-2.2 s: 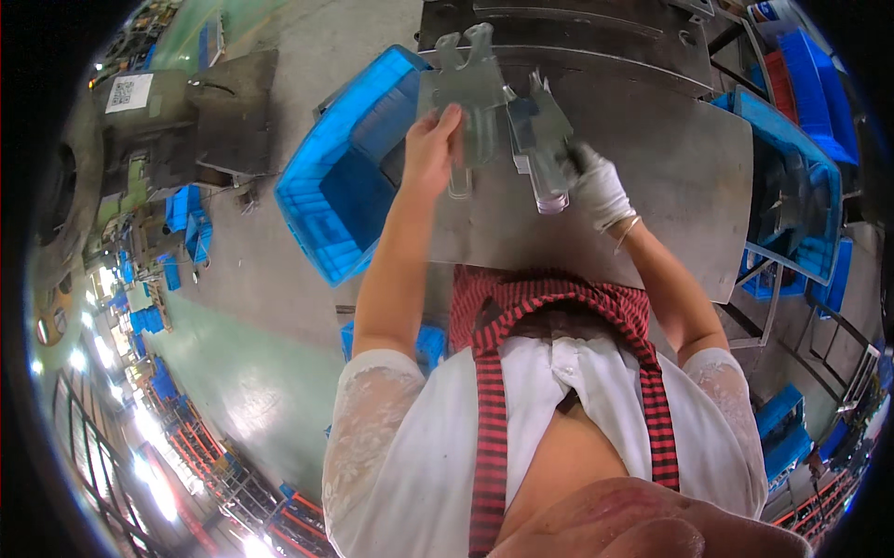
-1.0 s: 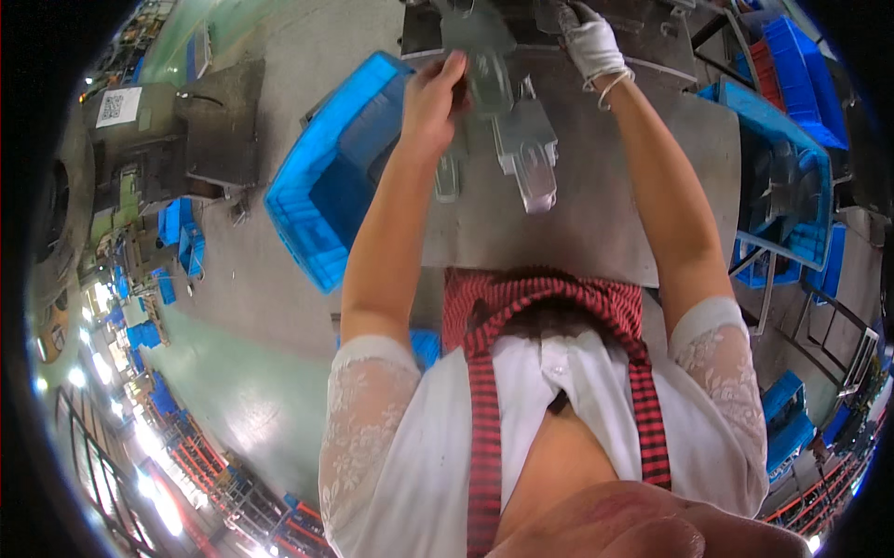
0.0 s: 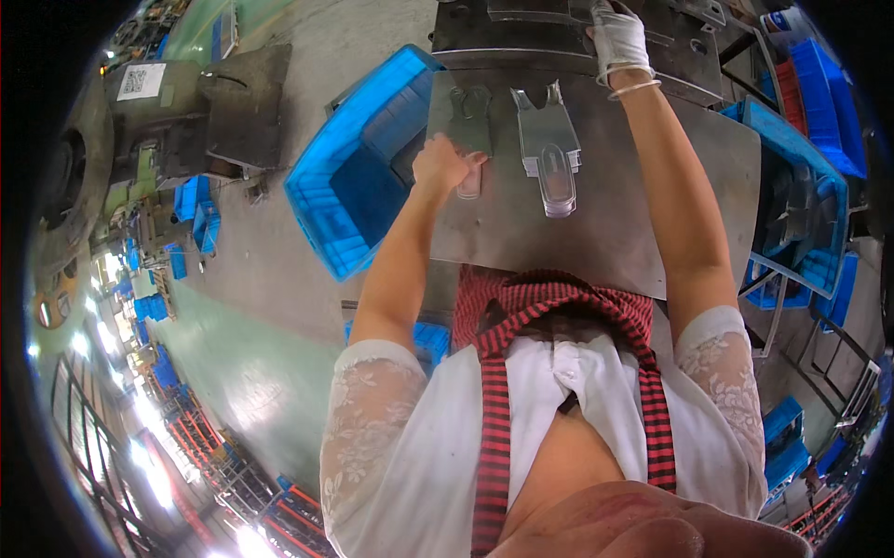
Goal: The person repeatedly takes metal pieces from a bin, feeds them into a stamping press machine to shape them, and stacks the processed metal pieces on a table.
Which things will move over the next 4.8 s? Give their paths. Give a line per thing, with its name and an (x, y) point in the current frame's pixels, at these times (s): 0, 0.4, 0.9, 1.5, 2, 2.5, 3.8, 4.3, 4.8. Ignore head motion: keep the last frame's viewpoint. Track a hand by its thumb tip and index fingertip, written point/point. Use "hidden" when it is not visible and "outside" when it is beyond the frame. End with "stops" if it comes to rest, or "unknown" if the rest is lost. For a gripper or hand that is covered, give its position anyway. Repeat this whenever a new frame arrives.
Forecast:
forked metal plate: (583, 11) (552, 129) (553, 135) (553, 135) hidden hidden hidden hidden hidden
forked metal plate: (469, 128) (466, 87) outside (581, 21) (556, 139) (556, 139) hidden hidden hidden
forked metal plate: hidden hidden hidden (454, 131) (615, 25) (597, 20) (551, 134) (551, 134) hidden
forked metal plate: hidden hidden hidden hidden hidden hidden (583, 13) (584, 15) (554, 136)
left hand: (482, 154)/(449, 151) (454, 99)/(456, 105) (554, 10)/(522, 18) (448, 141)/(441, 143) (578, 3)/(582, 17) outside/(549, 2) outside (502, 83)/(513, 82) (546, 107)/(520, 95)
right hand: (591, 9)/(588, 10) (580, 151)/(579, 142) (591, 10)/(587, 13) (585, 28)/(587, 34) (612, 78)/(618, 70) (601, 20)/(594, 24) (598, 43)/(596, 50) (590, 7)/(586, 12) (588, 154)/(604, 135)

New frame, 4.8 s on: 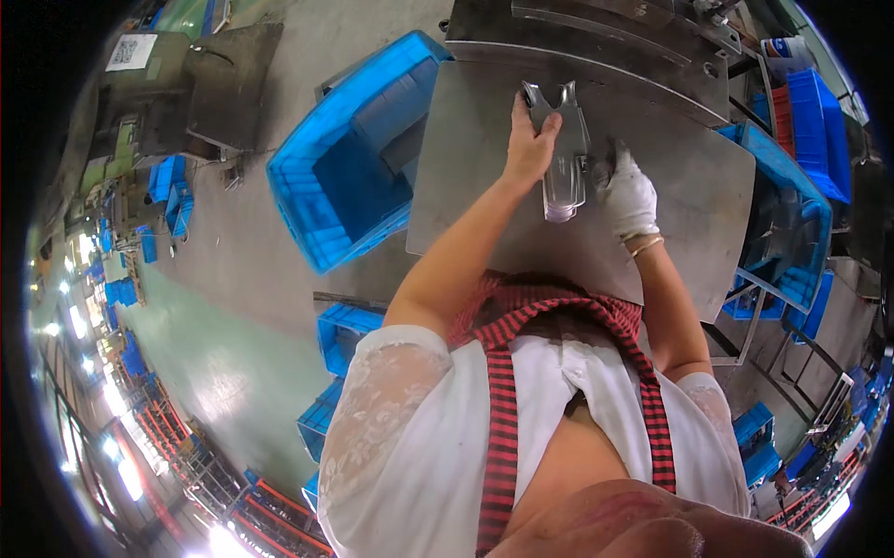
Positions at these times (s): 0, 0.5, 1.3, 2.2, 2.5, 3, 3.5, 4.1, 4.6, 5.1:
forked metal plate: hidden hidden (345, 142) (496, 152) (547, 90) (612, 29) (635, 43) (565, 135) stops
left hand: (553, 111)/(526, 95) (443, 124)/(407, 102) (354, 163)/(357, 152) (510, 155)/(546, 136) (500, 116)/(507, 104) (412, 137)/(395, 123) (433, 170)/(439, 142) (466, 142)/(470, 124) (472, 146)/(478, 136) (480, 154)/(487, 133)
right hand: (590, 163)/(607, 145) (654, 155)/(649, 146) (664, 133)/(654, 127) (554, 188)/(548, 180) (587, 129)/(582, 124) (618, 19)/(614, 22) (633, 30)/(632, 28) (602, 176)/(614, 178) (680, 217)/(681, 223) (662, 219)/(668, 222)

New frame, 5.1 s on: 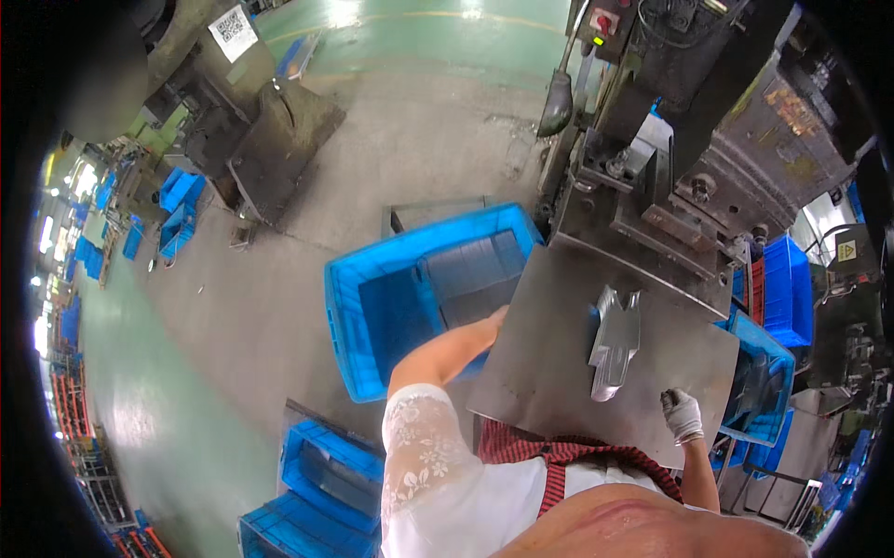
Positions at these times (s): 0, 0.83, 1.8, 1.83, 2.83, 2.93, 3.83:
bundle of flat metal blanks: hidden (459, 332) (444, 330) (444, 331) (433, 350) (437, 344) (535, 377)
left hand: (526, 327)/(534, 310) (443, 352)/(473, 326) (436, 345)/(433, 313) (436, 344)/(436, 311) (427, 352)/(437, 346) (428, 350)/(435, 337) (461, 337)/(487, 323)
right hand: (664, 395)/(667, 396) (691, 412)/(690, 417) (673, 400)/(674, 398) (674, 401)/(675, 399) (671, 400)/(673, 397) (678, 404)/(679, 401) (567, 378)/(529, 368)

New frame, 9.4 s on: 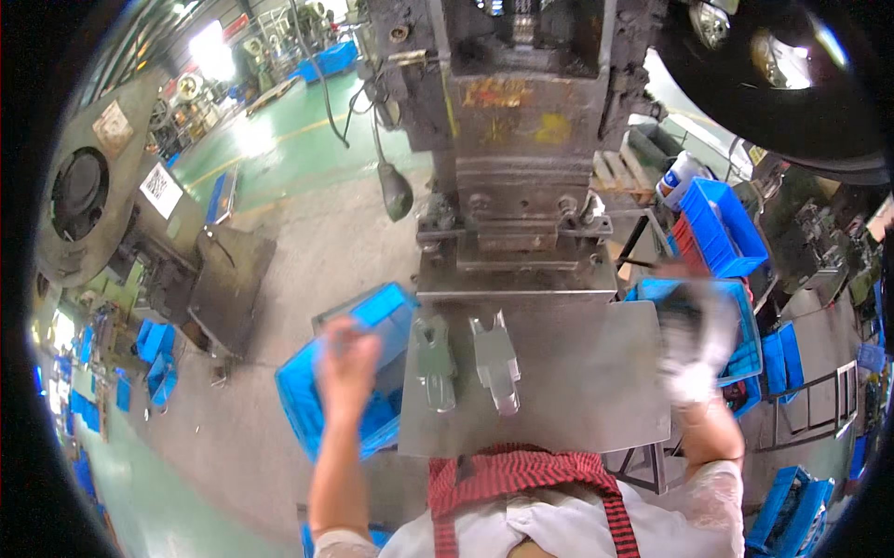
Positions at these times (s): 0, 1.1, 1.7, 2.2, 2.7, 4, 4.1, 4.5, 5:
forked metal plate: hidden (512, 245) (513, 255) (493, 357) (493, 357) hidden hidden hidden hidden
forked metal plate: hidden (419, 361) (421, 323) (519, 252) (513, 245) (486, 369) (486, 369) hidden hidden
forked metal plate: hidden hidden hidden hidden (427, 349) (514, 240) (513, 251) (501, 357) (499, 340)
forked metal plate: hidden hidden hidden hidden hidden (419, 365) (395, 361) (473, 295) (495, 285)
left hand: (367, 344)/(355, 329) (411, 369)/(408, 380) (413, 318)/(418, 327) (507, 252)/(508, 260) (427, 373)/(408, 377) (418, 382)/(404, 389) (400, 365)/(389, 373) (459, 297)/(461, 306) (487, 293)/(484, 305)
right hand: (677, 321)/(681, 290) (514, 261)/(513, 266) (519, 258)/(521, 261) (533, 298)/(534, 296) (513, 260)/(514, 260) (511, 255)/(509, 257) (510, 255)/(510, 257) (510, 376)/(512, 367) (513, 328)/(507, 334)

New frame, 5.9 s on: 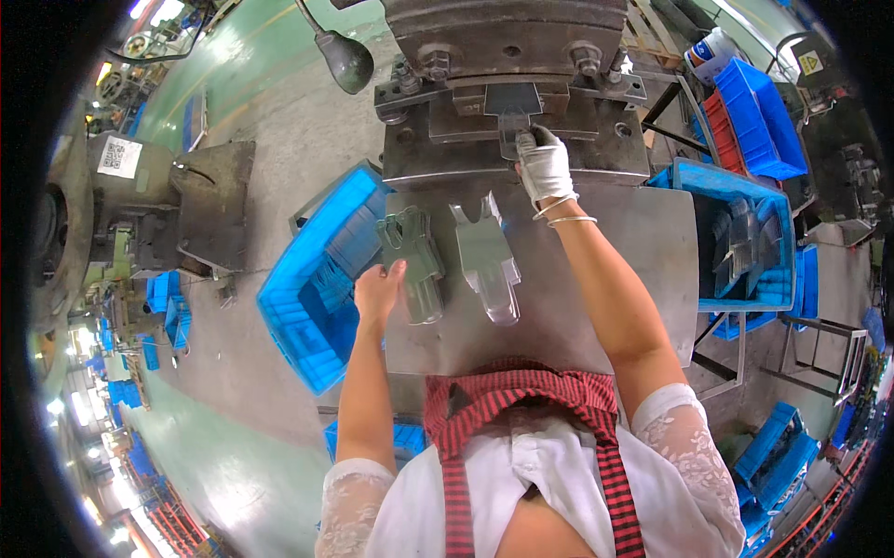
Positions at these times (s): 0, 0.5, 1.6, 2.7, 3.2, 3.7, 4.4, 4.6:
forked metal plate: (513, 105) (497, 263) (491, 246) hidden hidden hidden hidden hidden
forked metal plate: (408, 251) (510, 164) (521, 119) (486, 250) hidden hidden hidden hidden
forked metal plate: hidden hidden (388, 247) (510, 108) (488, 264) (489, 249) hidden hidden
forked metal plate: hidden hidden hidden (407, 259) (493, 159) (516, 105) (489, 255) (489, 255)
forked metal plate: hidden hidden hidden hidden hidden (424, 266) (488, 162) (518, 109)
left hand: (404, 267)/(387, 277) (491, 159)/(493, 172) (367, 252)/(375, 266) (408, 272)/(387, 281) (485, 160)/(483, 172) (443, 189)/(406, 175) (455, 177)/(460, 187) (492, 115)/(497, 126)
right hand: (517, 133)/(517, 132) (524, 277)/(519, 271) (523, 119)/(521, 118) (513, 125)/(509, 128) (525, 276)/(528, 280) (519, 129)/(517, 128) (535, 255)/(536, 248) (524, 152)/(521, 147)

